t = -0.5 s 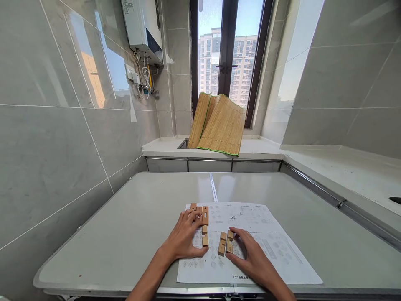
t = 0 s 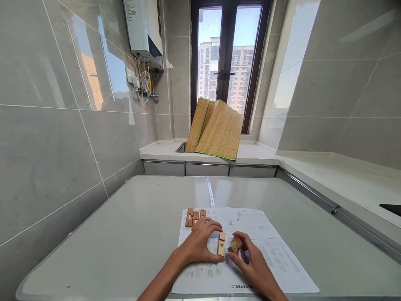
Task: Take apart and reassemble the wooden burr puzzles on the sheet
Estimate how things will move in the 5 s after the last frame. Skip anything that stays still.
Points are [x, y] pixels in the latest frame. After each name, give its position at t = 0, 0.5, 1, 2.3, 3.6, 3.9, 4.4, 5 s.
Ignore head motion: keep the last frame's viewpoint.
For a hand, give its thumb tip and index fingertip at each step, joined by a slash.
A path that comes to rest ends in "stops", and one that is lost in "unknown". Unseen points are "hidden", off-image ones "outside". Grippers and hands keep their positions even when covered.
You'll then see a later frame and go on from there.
light wooden notched bar: [203, 240] [202, 236] [202, 236] [202, 236] [202, 236] [202, 236] [204, 246] [221, 232]
light wooden notched bar: [221, 244] [233, 245] [231, 242] [238, 251] [219, 226] [194, 213] [201, 219] [215, 231]
light wooden notched bar: [236, 245] [242, 240] [240, 240] [237, 245] [218, 220] [193, 209] [200, 215] [214, 226]
left hand: [223, 264]/[227, 236] [233, 257]/[234, 233] [234, 257]/[232, 231] [241, 266]/[242, 240] [226, 237]/[217, 217] [202, 218]/[193, 206] [207, 229]/[201, 212] [219, 246]/[215, 220]
right hand: [232, 252]/[233, 239] [241, 242]/[240, 242] [241, 244]/[238, 240] [244, 238]/[243, 245] [238, 240]/[236, 242] [216, 248]/[212, 241] [210, 258]/[203, 248] [227, 233]/[228, 227]

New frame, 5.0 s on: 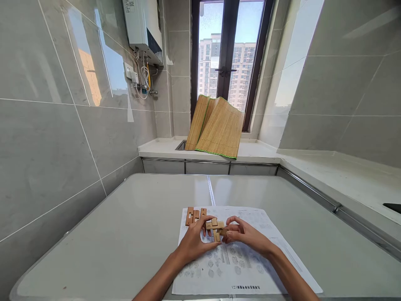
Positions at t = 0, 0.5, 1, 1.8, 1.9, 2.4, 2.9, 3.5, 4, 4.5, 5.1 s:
light wooden notched bar: [222, 232] [223, 232] [223, 235] [221, 231] [219, 226] [215, 224] [250, 210] [254, 209] [257, 208] stops
light wooden notched bar: [215, 230] [217, 234] [220, 239] [219, 233] [217, 228] [214, 224] [250, 210] [254, 209] [257, 208] stops
light wooden notched bar: [215, 226] [215, 230] [218, 234] [216, 229] [214, 225] [212, 224] hidden hidden hidden hidden hidden
brown slotted wooden slat: [203, 213] [203, 213] [203, 213] [203, 213] [203, 213] [203, 213] [203, 213] [201, 219] [202, 219] [201, 221] [206, 222]
left hand: [219, 246]/[215, 220] [220, 252]/[218, 224] [223, 258]/[222, 229] [226, 250]/[221, 223] [224, 245]/[218, 219] [214, 242]/[210, 212] [199, 235]/[196, 211] [206, 234]/[203, 210] [199, 238]/[195, 208] [192, 235]/[191, 211] [184, 221]/[183, 219]
right hand: [229, 233]/[228, 227] [227, 235]/[228, 228] [229, 239]/[229, 231] [229, 229]/[226, 226] [227, 226]/[223, 226] [223, 220]/[223, 230] [254, 208]/[258, 214] unknown

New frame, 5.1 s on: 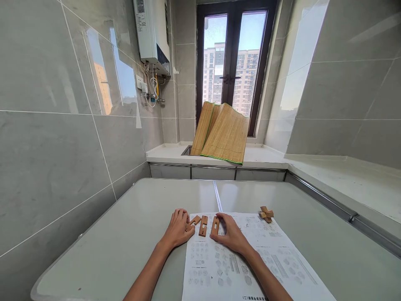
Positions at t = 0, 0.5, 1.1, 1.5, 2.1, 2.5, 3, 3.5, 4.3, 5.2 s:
brown slotted wooden slat: [195, 221] [203, 213] [203, 210] [199, 218] [198, 219] stops
brown notched wooden slat: [203, 226] [203, 226] [203, 226] [203, 226] [205, 223] [208, 219] [216, 219] [214, 218] [212, 222] [218, 228]
brown slotted wooden slat: [215, 227] [218, 211] [220, 210] [218, 211] [218, 212] [220, 211] [222, 210] [219, 212] [218, 219] [214, 226]
left hand: [192, 225]/[191, 223] [202, 214]/[203, 224] [201, 211]/[203, 218] [197, 216]/[196, 223] [207, 223]/[202, 226] [208, 221]/[208, 226] [212, 216]/[209, 229] [208, 215]/[203, 228] [207, 217]/[199, 229] [214, 222]/[207, 237]
right hand: [215, 235]/[216, 216] [225, 214]/[221, 209] [230, 211]/[224, 208] [229, 211]/[221, 210] [229, 212]/[222, 210] [231, 211]/[223, 209] [233, 214]/[223, 207] [229, 221]/[221, 207] [223, 230]/[218, 211] [217, 243]/[212, 214]

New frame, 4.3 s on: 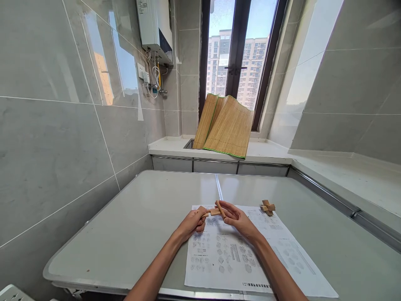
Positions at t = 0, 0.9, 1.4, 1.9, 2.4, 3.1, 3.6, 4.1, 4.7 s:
brown slotted wooden slat: [198, 212] [198, 212] [198, 212] [198, 212] [198, 212] [198, 212] [202, 211] [213, 204] [219, 201]
brown notched wooden slat: [214, 212] [219, 219] [219, 218] [219, 218] [215, 212] [194, 198] [191, 197] [199, 204] [202, 206]
brown slotted wooden slat: [221, 209] [217, 217] [218, 216] [218, 216] [216, 209] [193, 195] [190, 194] [200, 199] [203, 201]
left hand: [209, 208]/[201, 219] [215, 213]/[209, 227] [215, 212]/[209, 226] [215, 212]/[209, 226] [211, 208]/[211, 220] [196, 198]/[198, 201] [192, 197]/[194, 199] [200, 201]/[203, 205] [202, 203]/[206, 208]
right hand: [224, 220]/[220, 202] [218, 233]/[214, 205] [220, 232]/[215, 205] [220, 232]/[215, 205] [221, 224]/[219, 200] [205, 220]/[206, 207] [198, 216]/[204, 205] [219, 213]/[218, 199] [221, 208]/[218, 200]

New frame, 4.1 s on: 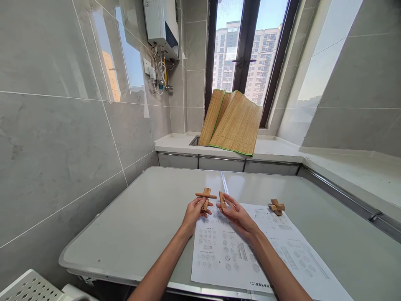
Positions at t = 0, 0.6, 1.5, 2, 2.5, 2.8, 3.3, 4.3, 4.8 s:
brown notched wooden slat: [206, 201] [208, 202] [211, 209] [213, 209] [214, 209] [214, 209] [215, 208] [216, 209] [219, 207]
brown slotted wooden slat: [206, 196] [210, 198] [209, 199] [212, 201] [212, 201] [213, 201] [214, 199] [215, 200] [219, 202]
left hand: [207, 197]/[209, 202] [209, 199]/[213, 204] [212, 202]/[215, 208] [214, 204]/[217, 211] [214, 204]/[216, 212] [215, 205]/[217, 212] [214, 203]/[217, 209] [214, 203]/[219, 203] [216, 204]/[221, 199]
right hand: [226, 210]/[225, 195] [229, 205]/[225, 197] [226, 206]/[221, 199] [225, 209]/[221, 204] [225, 209]/[221, 205] stops

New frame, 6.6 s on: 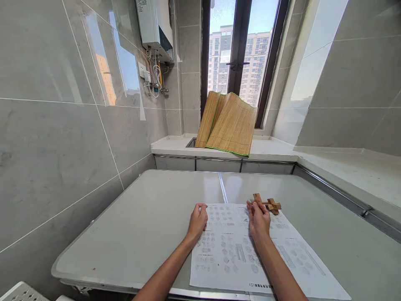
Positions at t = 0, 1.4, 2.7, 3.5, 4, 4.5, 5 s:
light wooden notched bar: [273, 207] [273, 207] [273, 207] [278, 207] [223, 206] [213, 210] [213, 210]
light wooden notched bar: [273, 207] [273, 207] [273, 207] [278, 207] [223, 206] [213, 210] [213, 210]
left hand: [207, 205]/[208, 208] [213, 214]/[206, 224] [214, 217]/[208, 229] [214, 218]/[208, 230] [220, 218]/[215, 203] [217, 213]/[218, 209] [219, 217]/[216, 205]
right hand: [253, 202]/[258, 204] [279, 207]/[276, 211] [278, 214]/[273, 208] [284, 205]/[286, 205] [232, 204]/[230, 200] [220, 211]/[216, 217] [217, 216]/[214, 212]

